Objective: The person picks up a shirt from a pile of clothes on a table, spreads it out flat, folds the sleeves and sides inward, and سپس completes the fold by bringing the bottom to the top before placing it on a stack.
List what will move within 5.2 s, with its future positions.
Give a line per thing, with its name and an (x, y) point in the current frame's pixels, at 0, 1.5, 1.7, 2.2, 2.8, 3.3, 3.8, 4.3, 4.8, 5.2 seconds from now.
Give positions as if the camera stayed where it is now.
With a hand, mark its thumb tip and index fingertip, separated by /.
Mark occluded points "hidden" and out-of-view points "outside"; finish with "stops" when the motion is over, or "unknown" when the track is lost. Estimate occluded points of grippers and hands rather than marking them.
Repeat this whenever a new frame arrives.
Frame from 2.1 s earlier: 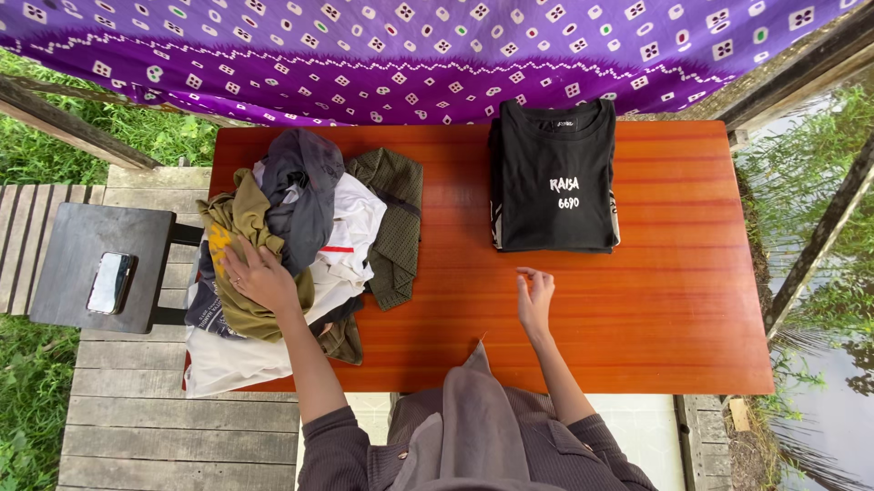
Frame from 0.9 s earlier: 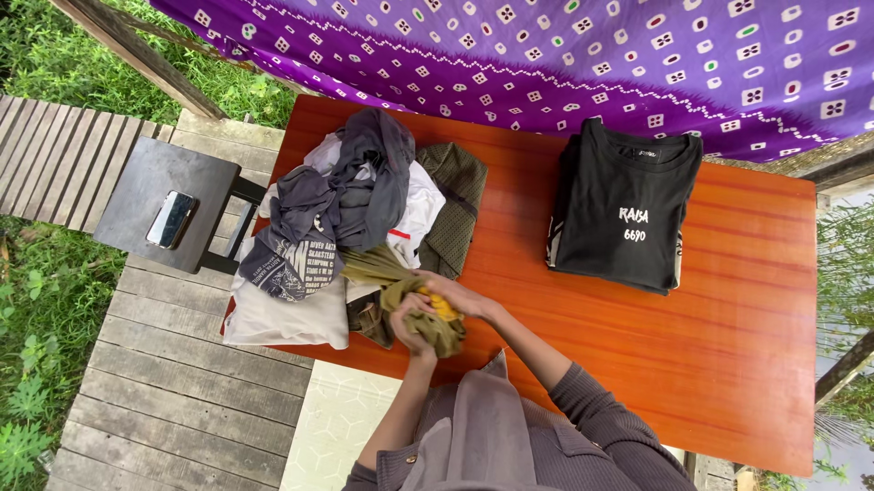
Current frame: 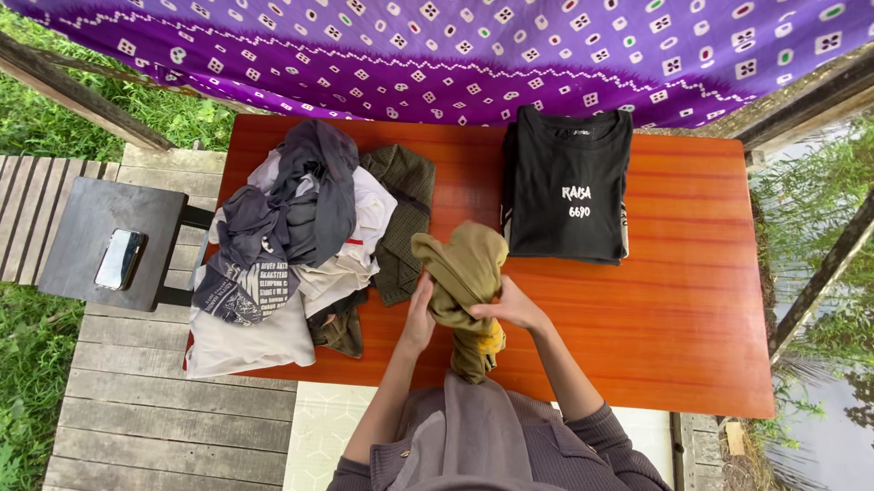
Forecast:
olive green t-shirt: (464, 289) (492, 286) (492, 286) (492, 286) (489, 284) (492, 276) (489, 275) (490, 276) (481, 280) (495, 274)
left hand: (428, 283)/(438, 266) (408, 259)/(403, 248) (462, 311)/(463, 303) (455, 304)/(452, 302) (441, 304)/(438, 301) (423, 230)/(425, 221) (450, 313)/(447, 282) (485, 322)/(485, 298) (417, 276)/(421, 260) (404, 258)/(407, 244)
right hand: (473, 310)/(468, 276) (546, 310)/(539, 306) (496, 357)/(484, 349) (526, 333)/(526, 333) (530, 316)/(535, 300) (544, 335)/(545, 324) (514, 348)/(516, 334) (528, 326)/(527, 322) (515, 347)/(520, 348) (574, 314)/(572, 302)

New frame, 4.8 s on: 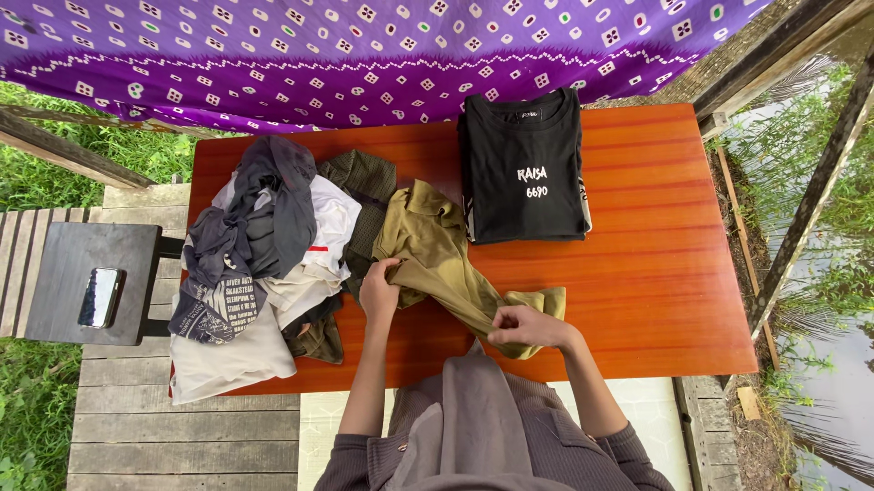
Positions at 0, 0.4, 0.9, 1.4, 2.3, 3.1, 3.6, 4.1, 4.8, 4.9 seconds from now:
olive green t-shirt: (453, 273) (460, 264) (478, 258) (477, 267) (462, 295) (453, 246) (461, 249) (465, 241) (476, 251) (474, 252)
left hand: (392, 278)/(394, 261) (373, 261)/(374, 247) (366, 265)/(357, 263) (353, 276)/(349, 261) (417, 246)/(396, 215) (350, 222)/(330, 202) (436, 325)/(401, 287) (368, 298)/(368, 290) (343, 318)/(307, 295) (322, 321)/(316, 309)
right hand: (492, 333)/(498, 334) (538, 293)/(535, 281) (607, 256)/(610, 249) (622, 271)/(633, 269) (539, 288)/(536, 276) (592, 214)/(599, 196) (517, 303)/(519, 279) (533, 300)/(539, 283) (660, 271)/(646, 274) (668, 277)/(654, 279)

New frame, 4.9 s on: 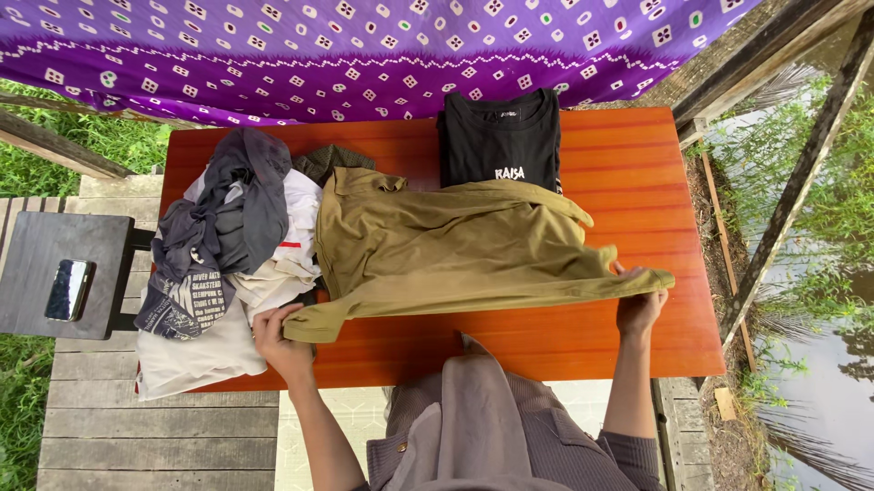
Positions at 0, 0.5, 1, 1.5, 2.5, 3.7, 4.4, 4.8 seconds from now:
olive green t-shirt: (457, 250) (456, 245) (455, 250) (457, 250) (464, 257) (457, 125) (465, 221) (468, 222)
left hand: (301, 317)/(295, 305) (290, 274)/(267, 248) (339, 287)/(323, 276) (332, 290)/(330, 298) (257, 287)/(266, 290) (95, 86)/(129, 116) (330, 298)/(330, 306) (318, 296)/(322, 299)
right hand: (650, 277)/(636, 279) (649, 243)/(637, 237) (607, 262)/(598, 263) (603, 269)/(600, 273) (701, 260)/(691, 254) (787, 54)/(785, 75) (619, 260)/(622, 263) (630, 251)/(629, 244)

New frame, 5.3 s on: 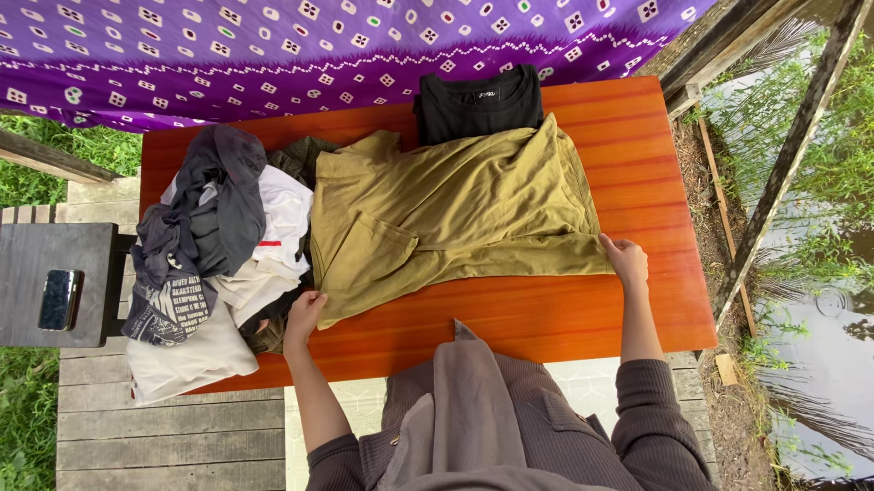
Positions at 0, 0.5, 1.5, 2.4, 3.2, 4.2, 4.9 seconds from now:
olive green t-shirt: (457, 218) (455, 212) (460, 228) (459, 236) (456, 238) (452, 233) (457, 225)
left hand: (325, 292)/(322, 292) (328, 280)/(328, 279) (294, 295)/(300, 297) (322, 318)/(330, 328) (339, 181)/(315, 164) (308, 157)/(292, 140) (354, 291)/(341, 276)
right hand: (599, 234)/(611, 246) (626, 218)/(624, 223) (626, 263)/(626, 272) (606, 198)/(613, 206) (558, 144)/(574, 135) (587, 147)/(596, 138) (559, 308)/(564, 304)

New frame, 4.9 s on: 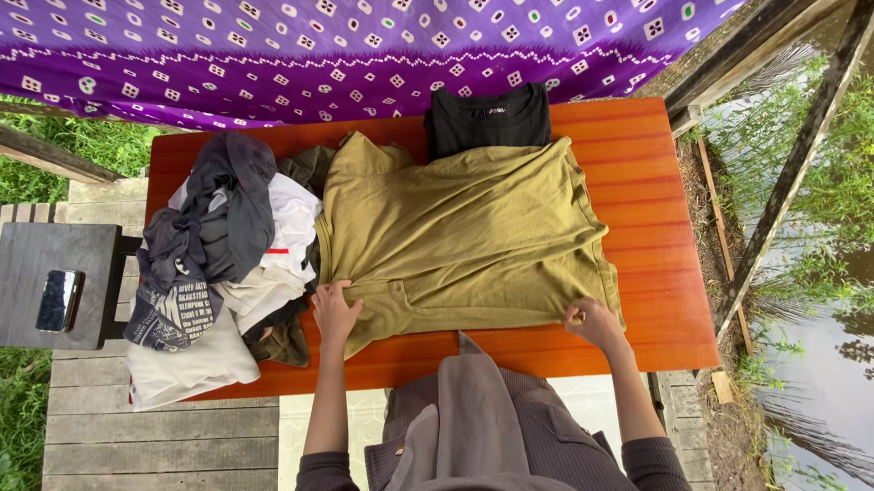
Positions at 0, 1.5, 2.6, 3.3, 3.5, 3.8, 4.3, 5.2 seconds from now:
olive green t-shirt: (464, 239) (456, 222) (458, 240) stops
left hand: (359, 303)/(347, 286) (320, 246)/(313, 229) (310, 317)/(310, 328) (311, 308)/(314, 319) (323, 319)/(320, 329) (325, 323)/(317, 323) (329, 325)/(321, 328) (328, 326)/(325, 333)
right hand: (566, 325)/(570, 321) (606, 204)/(599, 209) (626, 252)/(625, 256) (623, 255)/(620, 258) (612, 264)/(615, 265) (620, 257)/(617, 257) (622, 238)/(616, 238) (615, 266)/(606, 265)

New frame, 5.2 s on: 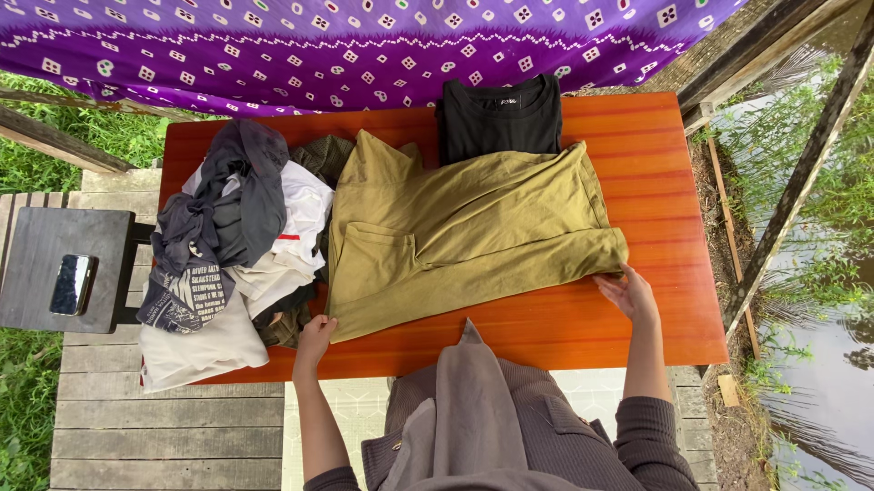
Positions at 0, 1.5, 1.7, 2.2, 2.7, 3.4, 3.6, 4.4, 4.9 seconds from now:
left hand: (336, 315)/(333, 323) (354, 227)/(352, 225) (359, 224)/(352, 227) (360, 231)/(350, 222) (351, 246)/(351, 245) (361, 297)/(345, 280) (361, 300)/(353, 278) (366, 305)/(357, 277) (366, 301)/(348, 269)
right hand: (624, 260)/(615, 260) (402, 246)/(409, 236) (404, 247)/(409, 235) (414, 239)/(420, 231) (417, 244)/(417, 240) (418, 272)/(418, 266) (422, 271)/(416, 258) (430, 276)/(424, 258) (429, 276)/(422, 257)

